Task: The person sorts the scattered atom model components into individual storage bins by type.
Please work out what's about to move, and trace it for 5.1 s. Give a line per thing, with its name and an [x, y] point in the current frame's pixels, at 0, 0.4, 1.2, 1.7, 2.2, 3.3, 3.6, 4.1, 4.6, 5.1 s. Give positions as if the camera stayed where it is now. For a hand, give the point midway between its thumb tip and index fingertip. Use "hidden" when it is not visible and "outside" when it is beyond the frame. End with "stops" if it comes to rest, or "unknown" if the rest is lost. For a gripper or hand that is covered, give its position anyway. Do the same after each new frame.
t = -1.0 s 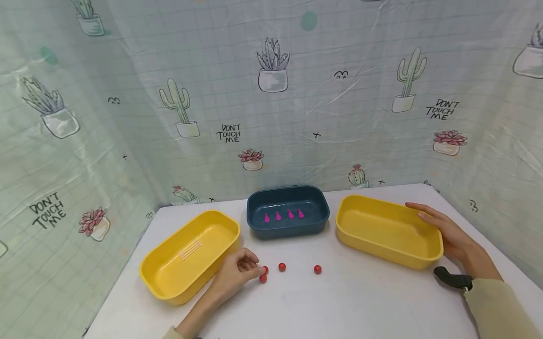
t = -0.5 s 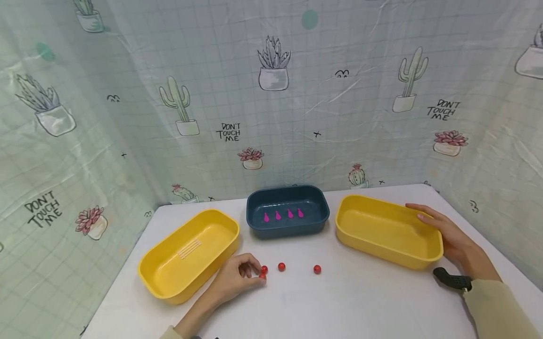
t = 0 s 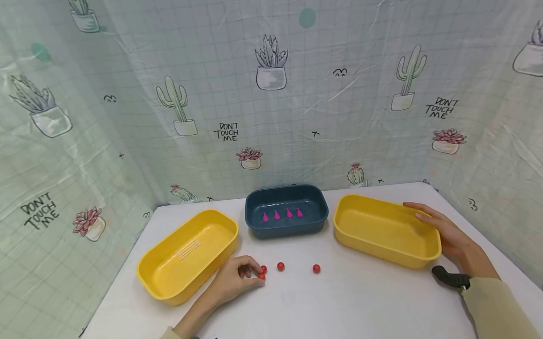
small red ball: [262, 277] [261, 276] [262, 275] [262, 275] [262, 273] [263, 255] [275, 241] [308, 221] [338, 214] [360, 211]
left hand: [263, 278] [263, 277] [263, 276] [262, 276] [262, 275] [262, 255] [273, 241] [308, 222] [337, 214] [359, 214]

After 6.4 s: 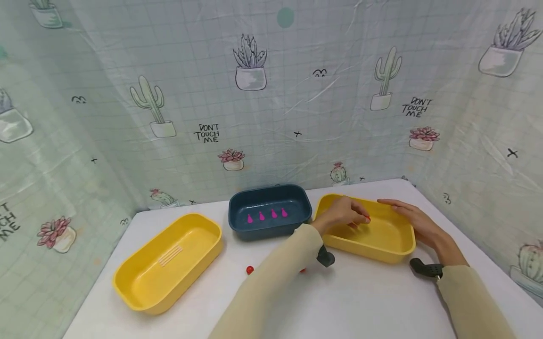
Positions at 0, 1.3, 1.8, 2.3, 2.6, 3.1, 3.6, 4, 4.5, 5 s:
small red ball: [367, 219] [365, 230] [360, 234] [360, 234] [360, 234] hidden hidden hidden hidden hidden
left hand: [368, 221] [366, 227] [366, 225] [362, 220] [347, 214] [309, 217] [274, 237] [260, 257] [254, 265] [252, 270]

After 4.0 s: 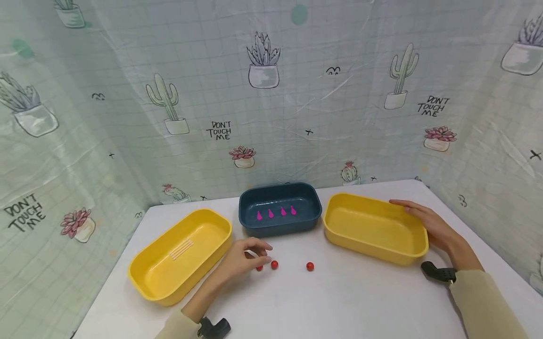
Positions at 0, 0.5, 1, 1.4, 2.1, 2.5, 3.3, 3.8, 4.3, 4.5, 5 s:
small red ball: [259, 267] [259, 267] [259, 267] [259, 267] [259, 262] [259, 258] [269, 256] [283, 244] [302, 230] [310, 225] [333, 214]
left hand: [269, 254] [263, 262] [262, 267] [262, 268] [261, 264] [260, 260] [269, 257] [284, 245] [303, 231] [312, 227] [333, 216]

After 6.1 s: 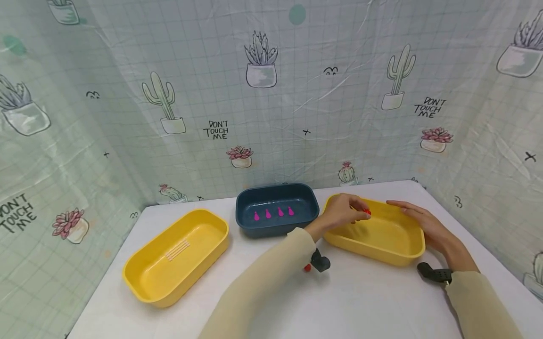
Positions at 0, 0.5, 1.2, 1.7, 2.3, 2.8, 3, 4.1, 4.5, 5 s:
small red ball: [367, 214] [371, 221] [366, 226] [404, 235] stops
left hand: [368, 215] [372, 224] [366, 229] [367, 228] [363, 218] [344, 212] [338, 212] [282, 241] [274, 249] [272, 253]

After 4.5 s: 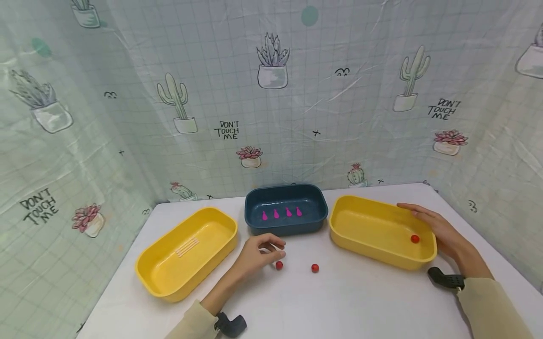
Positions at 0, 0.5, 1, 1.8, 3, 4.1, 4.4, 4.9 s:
small red ball: [279, 266] [279, 266] [279, 266] [279, 264] [280, 264] [285, 253] [292, 249] [312, 233]
left hand: [283, 249] [280, 253] [281, 257] [282, 264] [281, 267] [286, 255] [293, 249] [313, 235]

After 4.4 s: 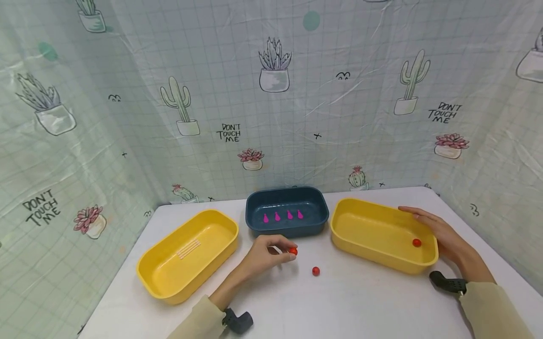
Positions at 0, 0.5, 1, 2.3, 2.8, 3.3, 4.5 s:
small red ball: [293, 251] [313, 236] [330, 225] [375, 221] [380, 222] [382, 227] [381, 236]
left hand: [294, 252] [314, 238] [331, 226] [377, 223] [381, 225] [382, 230] [381, 237]

